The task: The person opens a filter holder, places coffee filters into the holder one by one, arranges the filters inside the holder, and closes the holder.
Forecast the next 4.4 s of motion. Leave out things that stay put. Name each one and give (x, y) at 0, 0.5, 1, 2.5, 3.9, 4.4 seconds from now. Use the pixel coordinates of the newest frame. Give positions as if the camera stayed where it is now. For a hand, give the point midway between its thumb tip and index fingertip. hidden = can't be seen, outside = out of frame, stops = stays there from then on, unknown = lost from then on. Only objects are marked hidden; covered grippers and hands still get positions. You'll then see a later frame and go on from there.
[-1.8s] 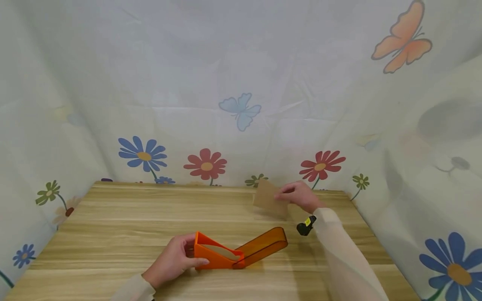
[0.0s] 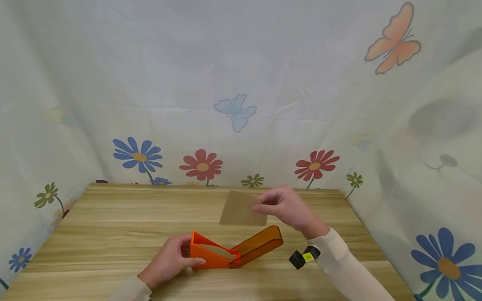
brown paper coffee filter: (242, 209) (230, 219) (224, 224) (212, 238) (212, 249) (213, 248)
right hand: (256, 207) (245, 215) (237, 220) (227, 237) (225, 253) (220, 248)

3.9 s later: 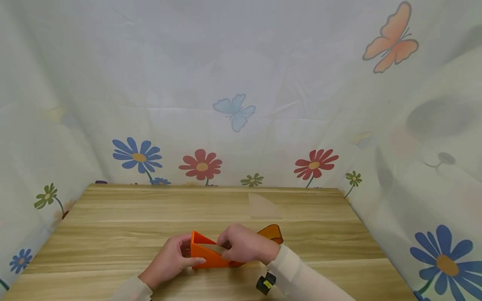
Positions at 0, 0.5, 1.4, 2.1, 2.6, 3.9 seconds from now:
right hand: (225, 253) (220, 247) (239, 222) (267, 198) (267, 203) (269, 206)

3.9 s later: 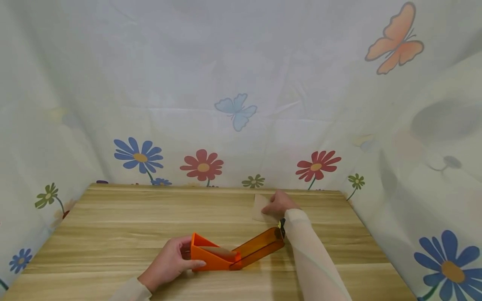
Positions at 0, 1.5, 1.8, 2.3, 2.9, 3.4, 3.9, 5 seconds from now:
brown paper coffee filter: (263, 208) (263, 205) (262, 204) (262, 201) (249, 207) (234, 220) (226, 230) (215, 239)
right hand: (270, 208) (267, 202) (267, 202) (268, 200) (255, 204) (247, 220) (235, 228) (225, 239)

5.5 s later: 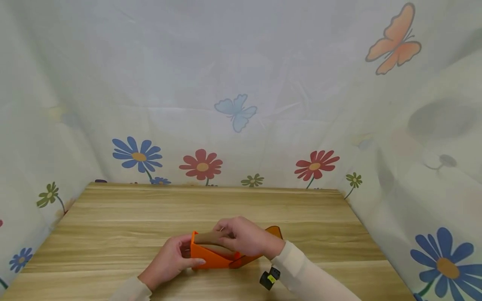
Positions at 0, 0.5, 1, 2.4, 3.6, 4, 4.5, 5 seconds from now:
orange filter holder with hinged lid: (212, 258) (212, 258) (212, 258) (214, 257) (224, 246) stops
brown paper coffee filter: (212, 239) (212, 242) (212, 250) hidden hidden hidden hidden hidden
left hand: (212, 246) (212, 246) (213, 248) (212, 249) (222, 236) stops
right hand: (221, 239) (221, 243) (224, 254) (272, 233) (244, 218) (228, 218) (218, 221) (216, 225)

